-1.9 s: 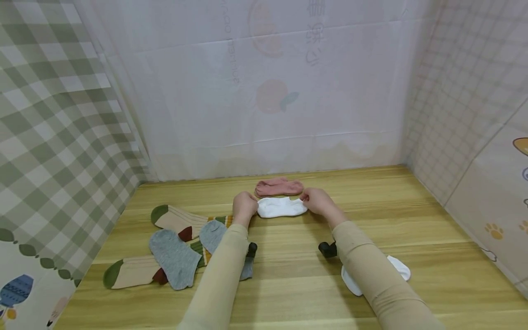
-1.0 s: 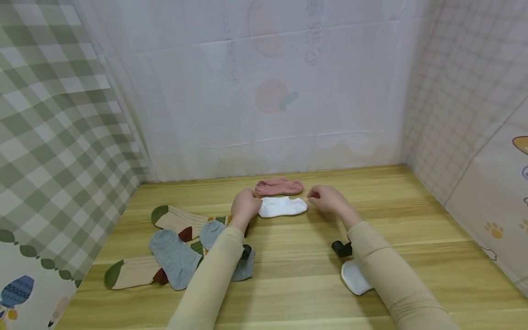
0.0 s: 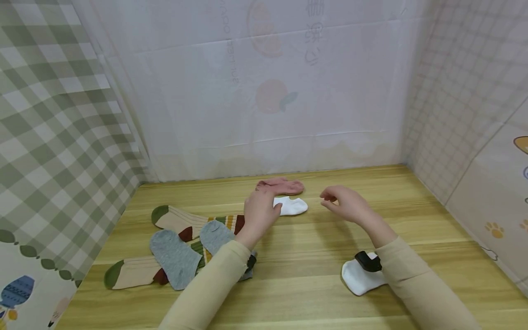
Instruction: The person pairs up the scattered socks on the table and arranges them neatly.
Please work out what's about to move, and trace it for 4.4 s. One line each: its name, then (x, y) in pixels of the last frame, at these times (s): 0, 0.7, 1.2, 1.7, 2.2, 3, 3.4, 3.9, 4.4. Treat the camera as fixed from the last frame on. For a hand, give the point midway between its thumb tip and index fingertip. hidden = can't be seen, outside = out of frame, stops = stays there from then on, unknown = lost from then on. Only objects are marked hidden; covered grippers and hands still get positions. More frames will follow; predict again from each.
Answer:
left hand: (292, 198) (304, 210) (319, 218) (335, 232) (351, 253) (359, 271) (358, 275) (351, 274) (350, 269)
right hand: (328, 202) (343, 205) (356, 213) (373, 221) (392, 239) (399, 258) (401, 259) (400, 263) (396, 257)

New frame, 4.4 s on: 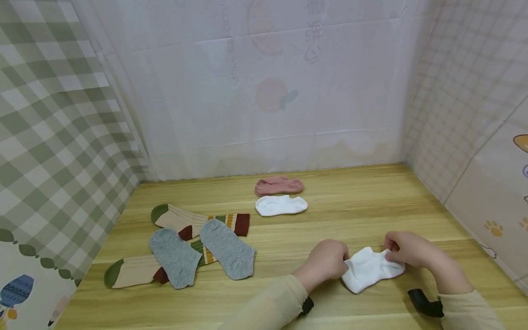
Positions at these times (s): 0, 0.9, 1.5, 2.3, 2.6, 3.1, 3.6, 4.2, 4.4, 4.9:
white ankle sock: (371, 269) (353, 240) (332, 221) (312, 212) (305, 209) (293, 202) (287, 200) (284, 202) stops
left hand: (350, 267) (335, 234) (316, 213) (296, 204) (290, 201) (280, 193) (273, 192) (268, 195) stops
right hand: (396, 256) (380, 236) (361, 217) (341, 206) (334, 203) (322, 197) (313, 195) (309, 195) stops

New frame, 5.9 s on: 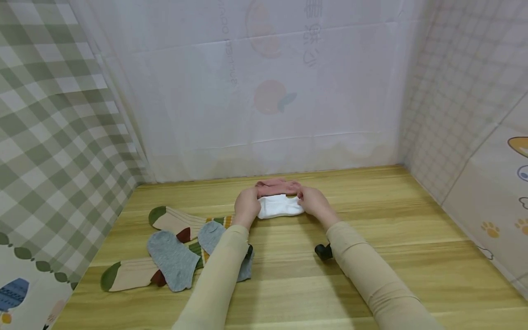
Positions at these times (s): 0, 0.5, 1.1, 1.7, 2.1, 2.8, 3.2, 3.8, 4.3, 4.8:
left hand: (262, 201) (259, 204) (259, 203) (265, 201) (267, 205) (269, 210) (263, 212) (237, 217) (223, 215) (217, 214)
right hand: (304, 201) (305, 202) (309, 201) (304, 200) (300, 202) (295, 206) (290, 208) (277, 222) (263, 234) (254, 247)

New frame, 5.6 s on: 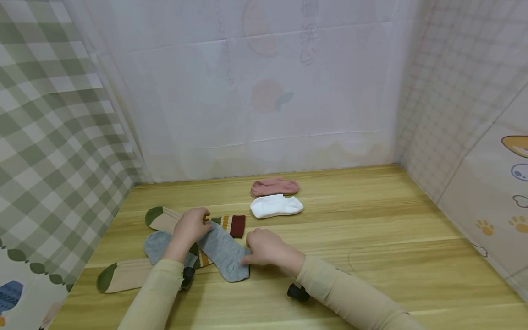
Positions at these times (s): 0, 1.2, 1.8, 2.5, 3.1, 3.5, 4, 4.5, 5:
gray ankle sock: (224, 251) (224, 250) (234, 236) (249, 229) (267, 223) (275, 223) (278, 228) stops
left hand: (215, 222) (213, 225) (212, 220) (228, 221) (243, 221) (251, 221) (253, 225) stops
right hand: (251, 260) (249, 260) (259, 235) (276, 221) (291, 212) (302, 210) (306, 218) stops

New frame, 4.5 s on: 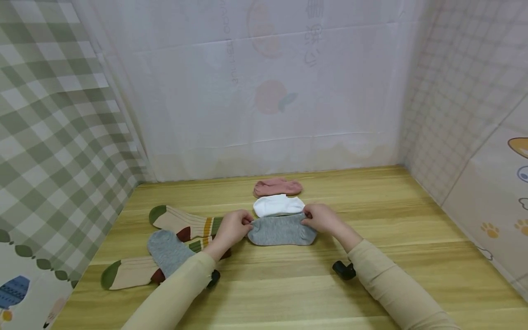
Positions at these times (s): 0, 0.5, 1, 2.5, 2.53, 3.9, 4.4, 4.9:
left hand: (257, 227) (257, 226) (257, 226) (248, 230) (247, 230) (196, 219) (179, 218) (168, 220)
right hand: (310, 222) (309, 222) (308, 220) (294, 220) (293, 221) (262, 230) (253, 234) (240, 239)

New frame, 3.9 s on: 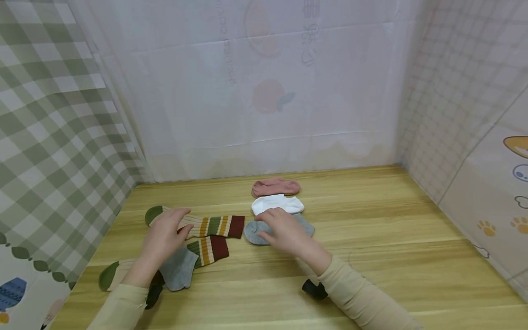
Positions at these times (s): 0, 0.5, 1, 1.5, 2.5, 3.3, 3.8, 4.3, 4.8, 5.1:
gray ankle sock: (178, 267) (178, 267) (178, 267) (178, 267) (175, 258) (175, 257) (174, 258) (175, 257) (177, 246) (179, 243)
left hand: (194, 219) (177, 219) (165, 220) (163, 224) (159, 231) (159, 232) (158, 235) (157, 233) (155, 228) (157, 225)
right hand: (260, 230) (251, 234) (238, 239) (225, 246) (200, 255) (192, 258) (195, 267) (193, 258) (194, 245) (196, 239)

